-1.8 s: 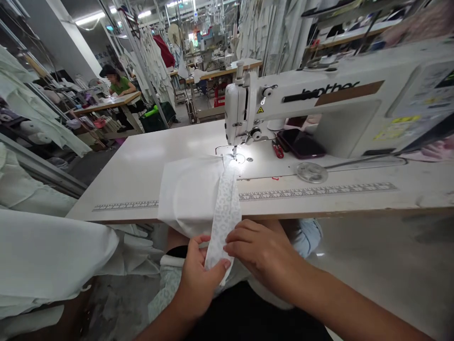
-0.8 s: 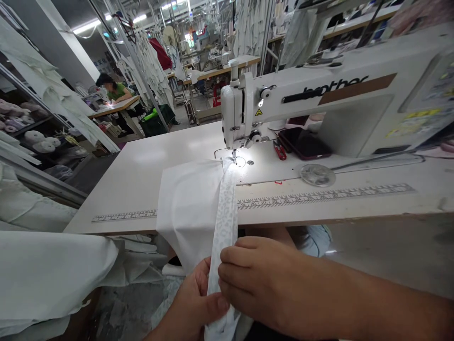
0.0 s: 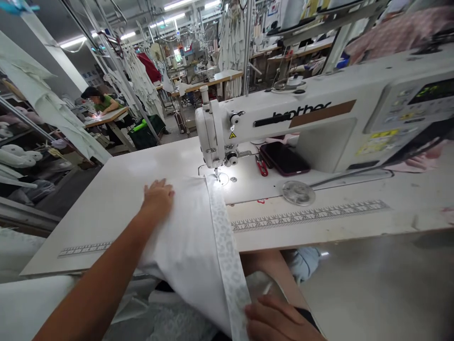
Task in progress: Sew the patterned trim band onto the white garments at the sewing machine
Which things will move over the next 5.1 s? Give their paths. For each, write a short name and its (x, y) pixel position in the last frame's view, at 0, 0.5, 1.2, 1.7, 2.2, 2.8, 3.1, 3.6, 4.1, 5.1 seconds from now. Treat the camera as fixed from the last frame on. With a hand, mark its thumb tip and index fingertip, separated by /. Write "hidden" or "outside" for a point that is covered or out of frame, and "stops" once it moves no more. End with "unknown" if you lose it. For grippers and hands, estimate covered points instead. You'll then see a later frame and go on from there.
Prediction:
white garment with patterned trim band: (199, 242) (202, 248) (202, 231) (189, 221) (188, 210) (195, 219) (198, 210) (196, 205) (193, 193) (178, 225)
left hand: (178, 191)/(181, 187) (218, 197)/(215, 183) (213, 184)/(210, 173) (236, 245)/(237, 225) (227, 242)/(236, 227) (216, 197)/(221, 196) (213, 183)/(216, 183) (209, 175)/(207, 179) (203, 220)/(201, 198) (190, 264)/(197, 255)

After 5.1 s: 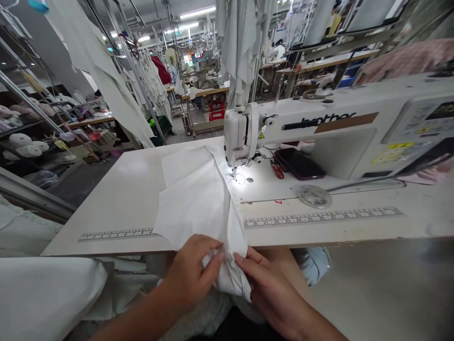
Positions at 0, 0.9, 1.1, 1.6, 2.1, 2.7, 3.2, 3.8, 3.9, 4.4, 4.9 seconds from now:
white garment with patterned trim band: (206, 216) (208, 213) (208, 209) (206, 198) (210, 197) (218, 197) (227, 193) (221, 201) (220, 200) (217, 201) (214, 200)
left hand: (218, 253)/(224, 245) (226, 262)/(231, 264) (234, 255)/(227, 257) (245, 239)/(241, 238) (266, 215)/(251, 226) (289, 235)/(287, 239) (300, 255)/(298, 255) (282, 251)/(273, 226) (281, 244)/(274, 228) (286, 253)/(280, 252) (283, 245)/(271, 217)
right hand: (235, 253)/(221, 243) (232, 247)/(222, 255) (231, 247)/(221, 252) (238, 248)/(231, 249) (276, 219)/(271, 211) (293, 243)/(290, 232) (306, 269)/(300, 242) (298, 260)/(282, 258) (300, 255)/(286, 256) (303, 258)/(289, 252) (293, 258)/(285, 258)

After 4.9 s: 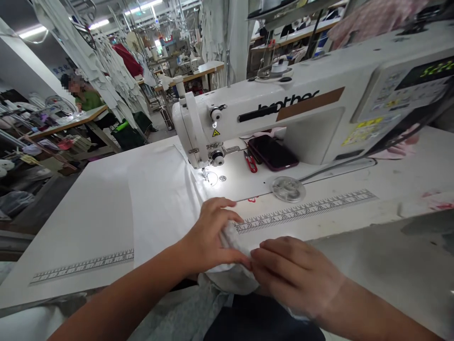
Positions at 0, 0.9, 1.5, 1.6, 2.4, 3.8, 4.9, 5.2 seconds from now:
white garment with patterned trim band: (174, 216) (176, 247) (187, 245) (188, 241) (175, 200) (180, 204) stops
left hand: (250, 259)/(238, 226) (205, 193)/(209, 192) (205, 203)/(208, 193) (205, 203)/(206, 199) (215, 236)/(209, 207) (210, 232)/(219, 225) (199, 187)/(208, 185) (196, 183)/(204, 182)
right hand: (260, 275)/(252, 276) (222, 285)/(211, 286) (248, 286)/(240, 282) (246, 279)/(240, 279) (239, 265)/(227, 255) (232, 245)/(219, 227) (217, 195)/(214, 195) (219, 195)/(213, 194)

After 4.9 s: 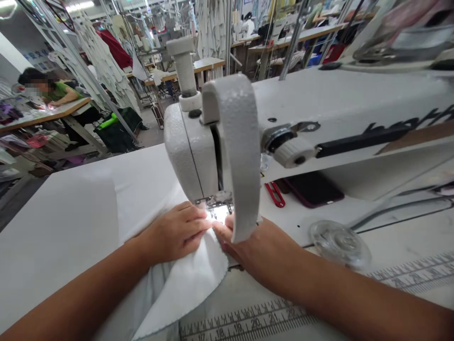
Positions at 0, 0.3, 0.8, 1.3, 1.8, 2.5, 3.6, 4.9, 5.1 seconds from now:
white garment with patterned trim band: (174, 270) (175, 260) (179, 260) (176, 265) (178, 269) (172, 269) (205, 305) (190, 309) (193, 299)
left hand: (201, 229)/(213, 227) (195, 220)/(207, 217) (198, 222)/(208, 219) (200, 223)/(208, 221) (200, 228)/(203, 223) (201, 222)/(210, 218) (216, 248)/(219, 234) (210, 251)/(216, 246) (199, 256)/(202, 260)
right hand: (227, 241)/(222, 240) (230, 240)/(220, 239) (231, 242)/(229, 252) (233, 266)/(233, 266) (236, 264)/(232, 263) (229, 257)/(222, 253) (250, 239)/(232, 230) (244, 235)/(217, 228) (244, 236)/(216, 228)

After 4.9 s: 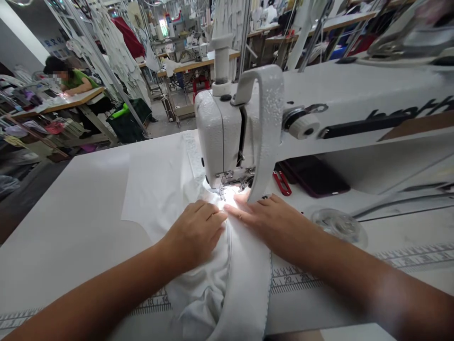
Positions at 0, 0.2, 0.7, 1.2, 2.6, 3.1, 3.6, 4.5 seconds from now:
white garment with patterned trim band: (202, 270) (205, 263) (203, 261) (204, 265) (210, 255) (211, 250) (209, 247) (157, 255)
left hand: (221, 226)/(226, 223) (212, 229)/(213, 234) (219, 217)/(225, 218) (220, 216)/(227, 209) (216, 209)/(221, 201) (215, 207)/(221, 198) (213, 203)/(217, 194) (183, 293)/(201, 281)
right hand: (252, 217)/(228, 209) (252, 218)/(226, 210) (250, 222)/(227, 217) (238, 199)/(243, 204) unknown

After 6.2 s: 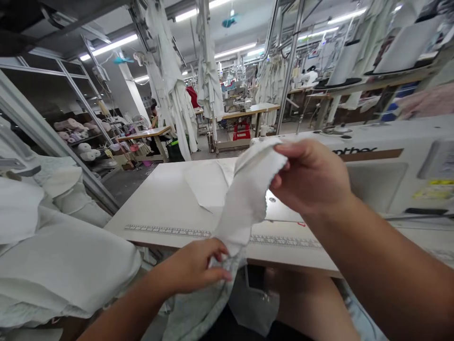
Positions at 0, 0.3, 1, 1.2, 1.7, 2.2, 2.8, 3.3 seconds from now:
white garment with patterned trim band: (231, 218) (209, 215) (192, 225) (200, 221) (204, 226) (208, 233) (195, 221) (200, 212)
left hand: (226, 272)/(222, 252) (195, 258)/(188, 259) (186, 179)/(192, 179) (192, 178)/(197, 178) (194, 187)/(193, 198) (206, 225)/(211, 217) (200, 183)/(205, 184) (202, 229)/(200, 224)

